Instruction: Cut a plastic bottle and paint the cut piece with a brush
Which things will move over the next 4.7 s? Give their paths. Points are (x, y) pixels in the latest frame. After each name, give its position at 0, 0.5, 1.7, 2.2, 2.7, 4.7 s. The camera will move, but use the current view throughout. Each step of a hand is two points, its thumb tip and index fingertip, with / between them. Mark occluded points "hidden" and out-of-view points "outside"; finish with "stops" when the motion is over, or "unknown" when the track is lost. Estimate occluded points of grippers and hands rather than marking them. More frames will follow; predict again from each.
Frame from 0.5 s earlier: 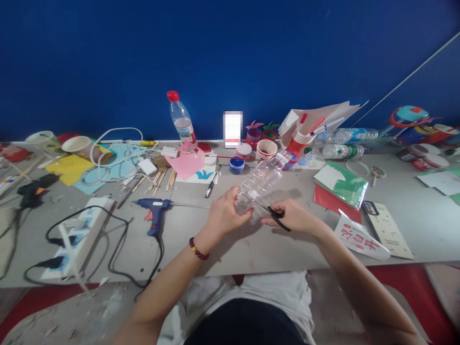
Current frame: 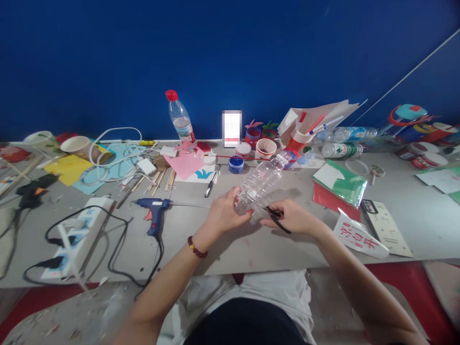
left hand: (250, 210)/(243, 191) (249, 209)/(242, 191) (244, 198)/(232, 183) (249, 204)/(240, 186) (251, 204)/(241, 188) (248, 204)/(237, 181)
right hand: (261, 222)/(282, 218) (259, 220)/(283, 217) (254, 218)/(277, 219) (254, 222)/(275, 220) (256, 224)/(277, 227) unknown

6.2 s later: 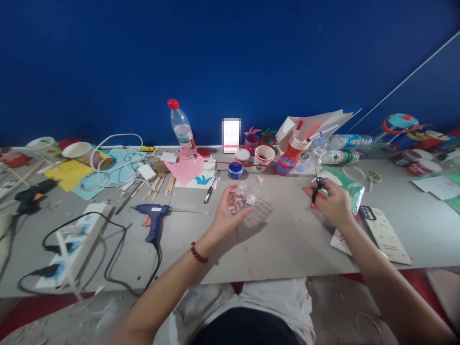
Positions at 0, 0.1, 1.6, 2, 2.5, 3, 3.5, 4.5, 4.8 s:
clear plastic bottle, bottom section: (239, 199) (237, 198) (230, 190) (233, 191) (235, 193) (235, 193) (235, 193) (228, 195) (227, 194)
left hand: (252, 209)/(238, 186) (247, 203)/(237, 188) (236, 193)/(226, 182) (240, 198)/(229, 180) (241, 200)/(234, 181) (241, 201)/(235, 183) (241, 199)/(232, 181) (238, 198)/(223, 182) (234, 197)/(217, 178)

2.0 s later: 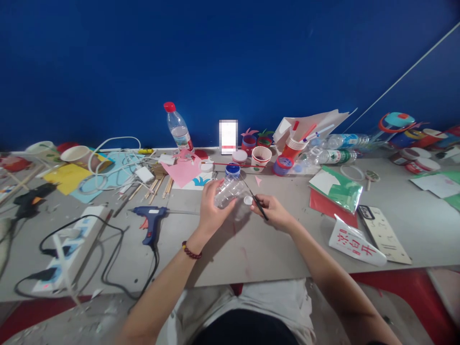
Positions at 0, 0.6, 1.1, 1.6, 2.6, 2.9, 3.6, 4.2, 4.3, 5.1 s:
left hand: (235, 199)/(225, 181) (237, 201)/(229, 182) (237, 202)/(230, 184) (237, 200)/(228, 182) (233, 199)/(218, 183) (230, 198)/(212, 180) (233, 199)/(225, 184) (233, 200)/(226, 185) stops

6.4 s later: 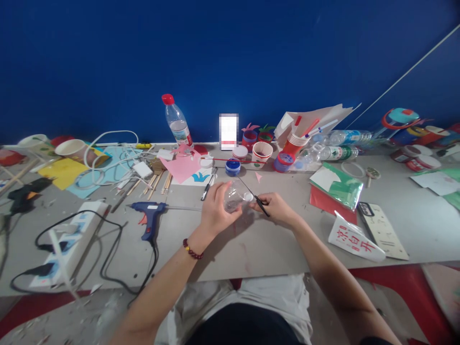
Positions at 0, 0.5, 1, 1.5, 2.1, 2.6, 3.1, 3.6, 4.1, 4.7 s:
clear plastic bottle, bottom section: (236, 196) (238, 199) (236, 199) (236, 201) (235, 202) (233, 203) (233, 205) (234, 209) (231, 211) (233, 203)
left hand: (237, 203)/(232, 182) (242, 209)/(235, 188) (240, 209)/(233, 187) (241, 214)/(234, 190) (240, 216)/(235, 193) (239, 217)/(234, 197) (239, 219)/(235, 199) (235, 223)/(233, 202) (235, 223)/(235, 205) (232, 208)/(235, 189)

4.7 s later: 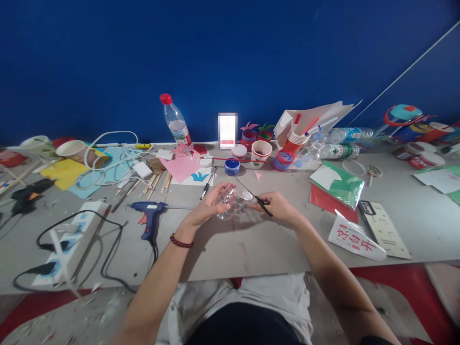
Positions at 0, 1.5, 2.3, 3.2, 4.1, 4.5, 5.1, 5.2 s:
left hand: (230, 207)/(233, 189) (235, 201)/(230, 189) (232, 202)/(234, 193) (231, 201)/(237, 198) (228, 196)/(240, 205) (223, 190)/(239, 205) (230, 191)/(237, 194) (233, 195)/(238, 197)

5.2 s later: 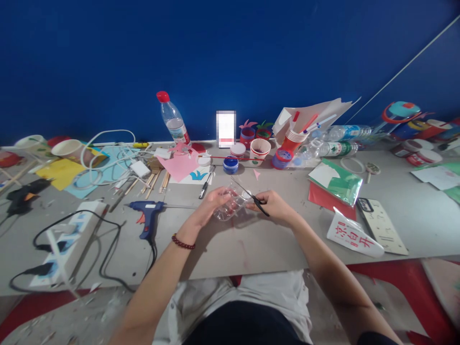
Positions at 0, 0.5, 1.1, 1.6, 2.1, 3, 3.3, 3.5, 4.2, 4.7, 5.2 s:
black-handled scissors: (254, 198) (255, 199) (255, 201) (254, 201) (255, 203) (255, 204) (253, 205) (254, 202) (272, 188) (258, 196) (254, 202)
clear plastic bottle, bottom section: (229, 204) (230, 207) (230, 207) (230, 206) (229, 208) (227, 212) (230, 216) (231, 210) (230, 197) stops
left hand: (232, 194)/(236, 195) (233, 196)/(239, 201) (233, 195)/(237, 200) (230, 192)/(238, 203) (228, 190)/(239, 207) (226, 190)/(239, 213) (231, 193)/(243, 218) (230, 191)/(242, 211) (236, 191)/(229, 191) (244, 200)/(236, 194) (243, 204)/(230, 192)
right hand: (244, 208)/(263, 208) (246, 209)/(261, 209) (246, 211)/(260, 211) (245, 211)/(265, 210) (244, 212)/(264, 211) (244, 213)/(262, 212) (247, 211)/(262, 213) (246, 209)/(261, 211) (255, 194)/(253, 189) (245, 204)/(245, 194) (243, 208)/(239, 196)

